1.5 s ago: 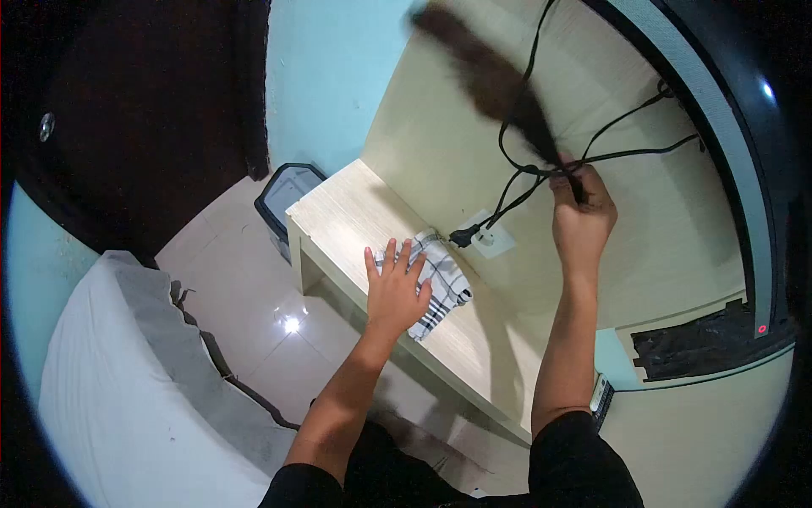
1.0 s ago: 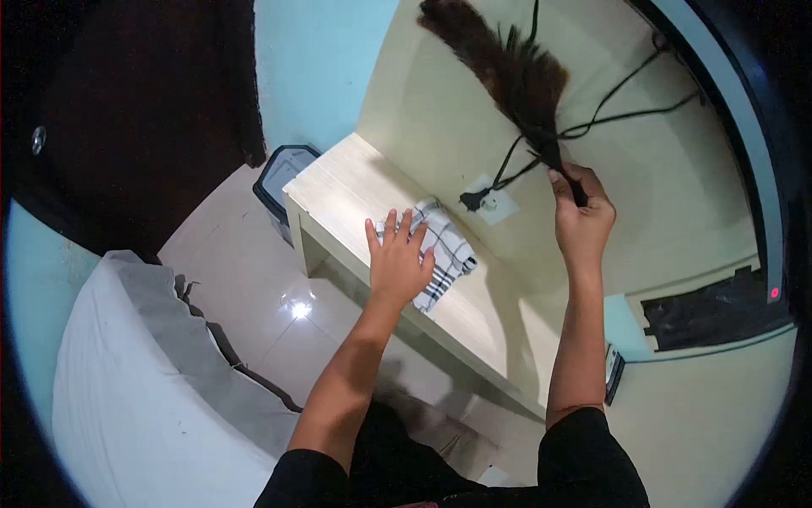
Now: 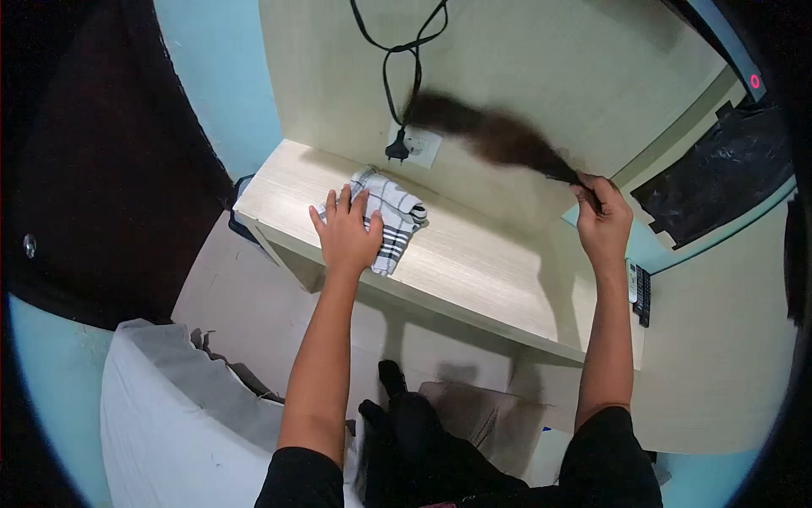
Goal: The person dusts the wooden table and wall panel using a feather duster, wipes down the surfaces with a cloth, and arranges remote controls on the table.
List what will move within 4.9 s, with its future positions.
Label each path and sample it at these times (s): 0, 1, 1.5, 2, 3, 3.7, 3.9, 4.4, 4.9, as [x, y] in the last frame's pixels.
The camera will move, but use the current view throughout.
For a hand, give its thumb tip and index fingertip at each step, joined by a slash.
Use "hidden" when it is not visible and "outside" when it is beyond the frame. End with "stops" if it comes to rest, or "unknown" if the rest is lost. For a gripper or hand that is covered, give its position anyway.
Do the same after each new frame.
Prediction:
brown feather duster: [504, 140] [617, 110] [597, 174] [546, 184] [436, 120] [325, 105] [332, 120] [405, 180] [460, 200]
left hand: [374, 215]/[362, 192] [375, 216]/[363, 193] [375, 216]/[363, 193] [374, 216]/[362, 193] [371, 213]/[358, 190] [369, 213]/[356, 190] [370, 212]/[357, 189] [367, 220]/[362, 207] [365, 225]/[359, 212]
right hand: [585, 188]/[586, 176] [635, 197]/[640, 190] [630, 244]/[635, 223] [596, 257]/[591, 235] [511, 175]/[505, 143] [385, 137]/[384, 134] [389, 148]/[389, 144] [461, 215]/[462, 209] [512, 248]/[513, 238]

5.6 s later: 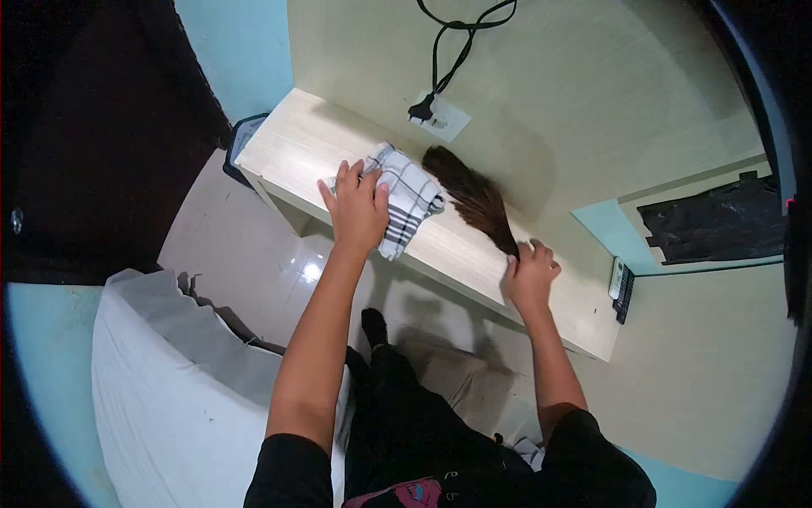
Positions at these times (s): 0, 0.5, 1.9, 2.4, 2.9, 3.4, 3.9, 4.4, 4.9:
white checkered cloth: [398, 197] [402, 196] [655, 128] [695, 136] [673, 96] [615, 59] outside outside outside
black power cord with plug: [462, 27] [462, 27] [462, 27] [462, 27] [462, 27] [462, 27] [446, 38] [442, 39] [431, 32]
left hand: [382, 189]/[374, 171] [379, 202]/[374, 179] [420, 187]/[408, 160] [420, 185]/[406, 156] [420, 187]/[406, 156] [466, 53]/[409, 13] [430, 44]/[444, 60] [418, 76]/[427, 64] [387, 116]/[390, 76]
right hand: [516, 257]/[522, 242] [429, 202]/[427, 180] [620, 111]/[658, 84] [665, 107]/[705, 87] [640, 61]/[672, 40] [564, 52]/[561, 1] outside outside outside

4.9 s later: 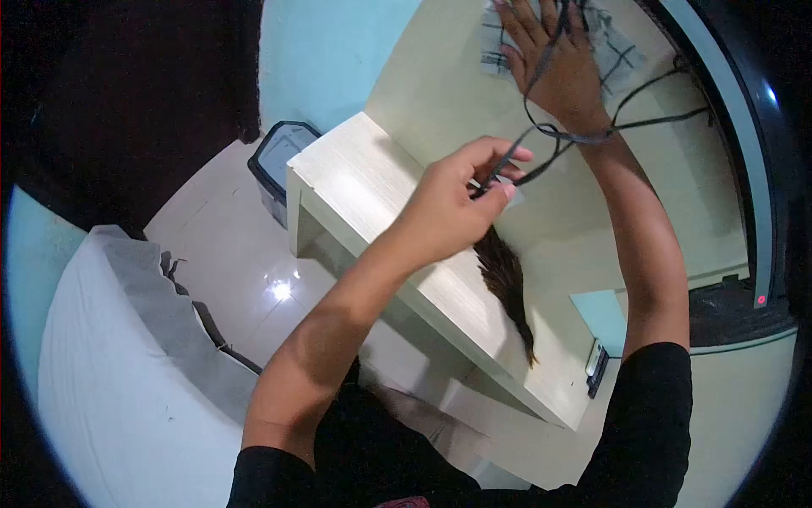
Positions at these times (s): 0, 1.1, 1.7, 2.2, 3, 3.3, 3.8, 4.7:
white checkered cloth: [558, 41] [460, 40] [456, 79] [445, 89] [434, 133] [437, 128] [478, 159] [550, 206]
left hand: [513, 191]/[523, 158] [503, 189]/[517, 160] [498, 201]/[503, 167] [452, 188]/[460, 163] [407, 198]/[392, 167] [408, 197]/[392, 168] stops
right hand: [507, 47]/[506, 0] [434, 51]/[412, 29] [429, 100]/[412, 82] [411, 103]/[403, 83] [413, 154]/[400, 136] [414, 145]/[401, 124] [452, 173]/[435, 146] [537, 216]/[520, 185]

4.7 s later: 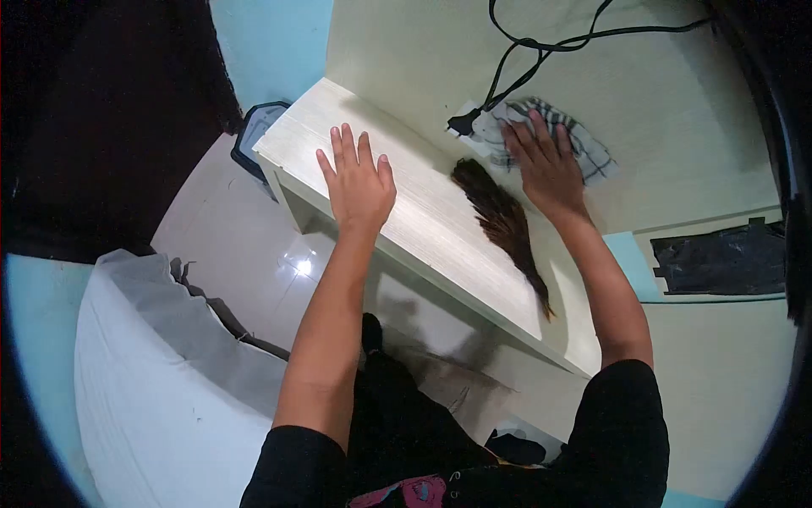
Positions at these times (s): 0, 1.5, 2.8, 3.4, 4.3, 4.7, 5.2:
white checkered cloth: [543, 141] [555, 151] [572, 199] [488, 178] [426, 136] [406, 122] [371, 100]
right hand: [531, 154]/[504, 121] [522, 166]/[507, 129] [551, 220]/[533, 195] [464, 197]/[454, 174] [397, 147]/[391, 121] [372, 134]/[368, 108] [345, 119]/[337, 90]

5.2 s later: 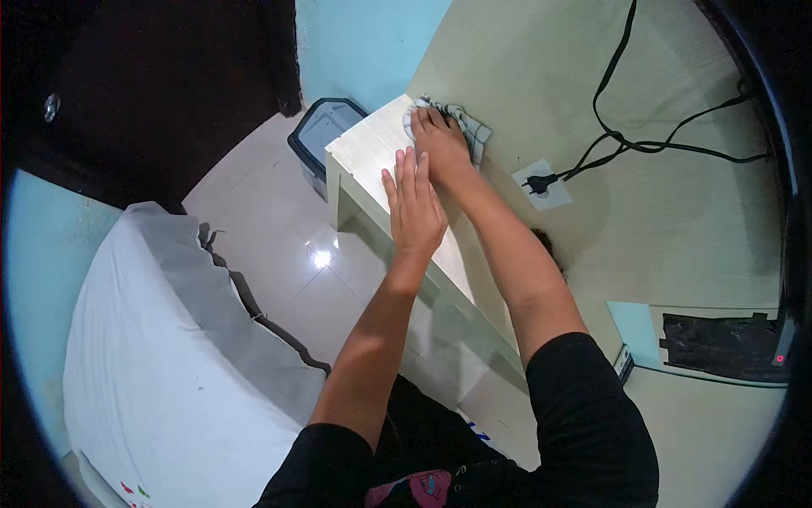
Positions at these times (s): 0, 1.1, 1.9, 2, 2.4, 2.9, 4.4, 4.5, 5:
brown feather duster: [552, 257] [552, 257] [552, 257] [552, 257] [550, 298] [538, 290] stops
white checkered cloth: [448, 131] [430, 119] [450, 289] [472, 296] [528, 319] [549, 320] [527, 325] stops
left hand: [428, 186]/[423, 153] [434, 184]/[422, 156] [449, 271]/[440, 246] [476, 280]/[468, 255] [524, 317]/[536, 297] [532, 335]/[561, 310] [532, 336]/[550, 308] stops
right hand: [420, 143]/[418, 112] [404, 133]/[398, 99] [466, 300]/[467, 278] [499, 313]/[497, 297] [554, 369]/[558, 356] [544, 358]/[562, 340] stops

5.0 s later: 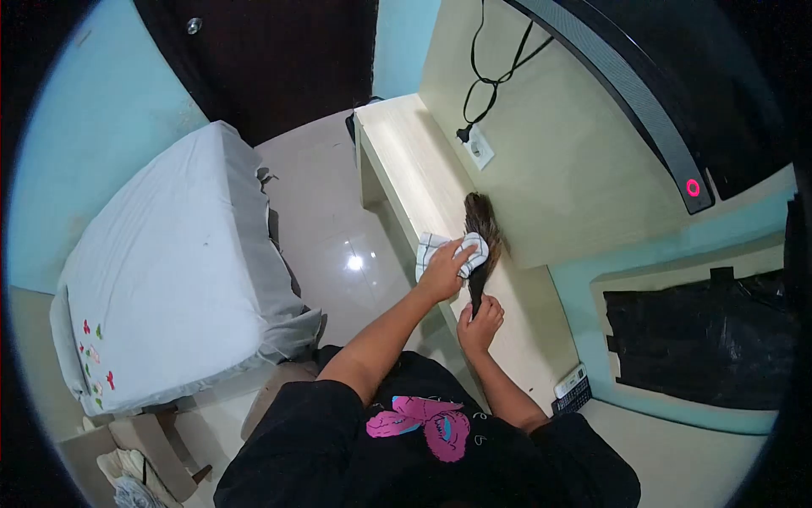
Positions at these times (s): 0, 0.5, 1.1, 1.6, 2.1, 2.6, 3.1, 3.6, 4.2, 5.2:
brown feather duster: [486, 246] [486, 246] [486, 246] [482, 247] [474, 214] [443, 176] [439, 152] [420, 128] [391, 149] [450, 173]
white checkered cloth: [452, 255] [451, 256] [451, 255] [443, 227] [421, 212] [399, 187] [394, 193] [386, 189] [345, 192] [349, 179]
left hand: [457, 275]/[475, 245] [454, 275]/[474, 245] [455, 277]/[475, 246] [446, 246]/[464, 218] [436, 229]/[439, 213] [423, 190]/[409, 182] [429, 208]/[428, 183] [411, 196]/[411, 174] [366, 198]/[374, 177] [367, 191]/[381, 170]
right hand: [469, 307]/[484, 295] [469, 307]/[483, 294] [469, 308]/[484, 294] [472, 302]/[485, 291] [480, 268]/[488, 261] [453, 212]/[458, 208] [443, 177]/[446, 175] [426, 150]/[430, 149] [415, 162]/[419, 161] [447, 205]/[452, 207]

